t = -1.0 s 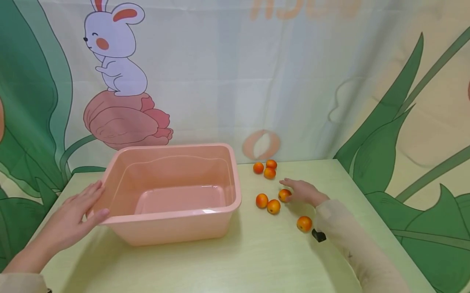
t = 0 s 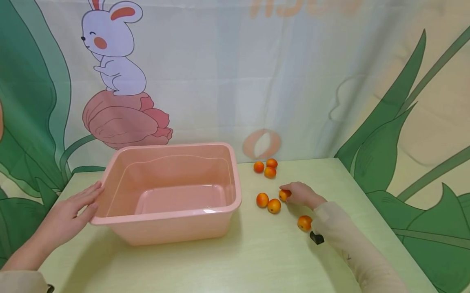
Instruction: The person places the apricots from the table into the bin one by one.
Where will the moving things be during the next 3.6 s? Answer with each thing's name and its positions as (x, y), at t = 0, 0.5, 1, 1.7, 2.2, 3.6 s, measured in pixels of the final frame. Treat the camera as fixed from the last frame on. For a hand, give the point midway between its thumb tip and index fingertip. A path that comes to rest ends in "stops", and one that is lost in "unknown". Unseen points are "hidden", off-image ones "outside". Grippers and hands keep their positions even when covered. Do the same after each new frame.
yellow-orange apricot: (285, 195) (285, 195) (285, 194) (285, 182) (279, 170) (241, 141)
right hand: (279, 190) (279, 191) (279, 189) (278, 180) (273, 170) (238, 141)

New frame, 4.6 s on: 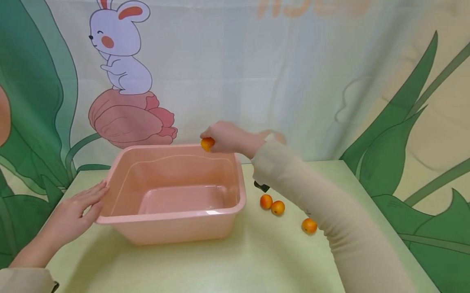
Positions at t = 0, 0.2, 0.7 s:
yellow-orange apricot: (208, 144) (200, 147) (190, 149)
right hand: (210, 146) (204, 149) (193, 151)

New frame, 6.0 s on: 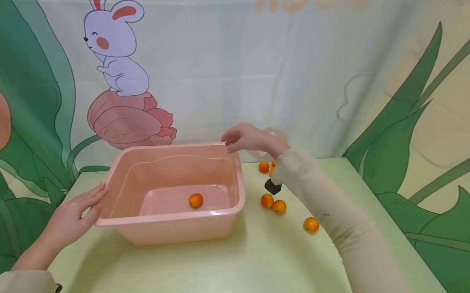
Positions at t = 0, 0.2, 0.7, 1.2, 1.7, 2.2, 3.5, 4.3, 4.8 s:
yellow-orange apricot: (272, 173) (272, 173) (272, 173) (272, 173) (272, 173) (275, 172) (269, 175) (266, 168) (266, 164)
right hand: (225, 147) (232, 147) (253, 149) (263, 157) (268, 162) (269, 166) (264, 172) (263, 166) (261, 162)

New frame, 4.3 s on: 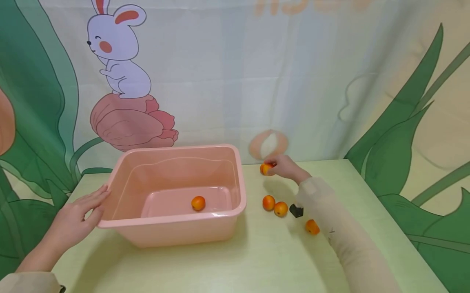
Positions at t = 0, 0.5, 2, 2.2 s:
yellow-orange apricot: (267, 169) (267, 166) (247, 151) (244, 150)
right hand: (264, 168) (262, 163) (244, 151) (241, 151)

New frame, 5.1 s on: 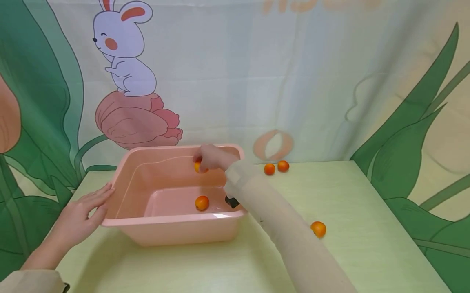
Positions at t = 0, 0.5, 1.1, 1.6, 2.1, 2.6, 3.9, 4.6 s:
yellow-orange apricot: (199, 166) (190, 169) (188, 178) (188, 186) (190, 187) hidden (176, 200) (176, 200)
right hand: (201, 166) (192, 170) (191, 181) (187, 189) (187, 190) (184, 190) (220, 147) (246, 145)

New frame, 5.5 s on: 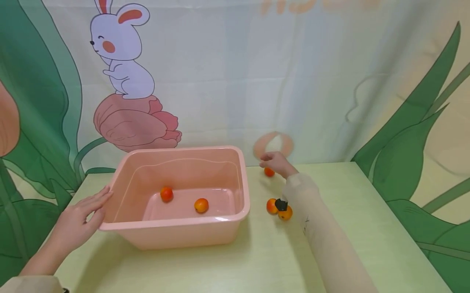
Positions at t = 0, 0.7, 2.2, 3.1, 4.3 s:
red-orange apricot: (269, 172) (268, 170) (262, 176) (260, 162) (242, 158)
right hand: (258, 160) (259, 166) (257, 171) (255, 160) (239, 156)

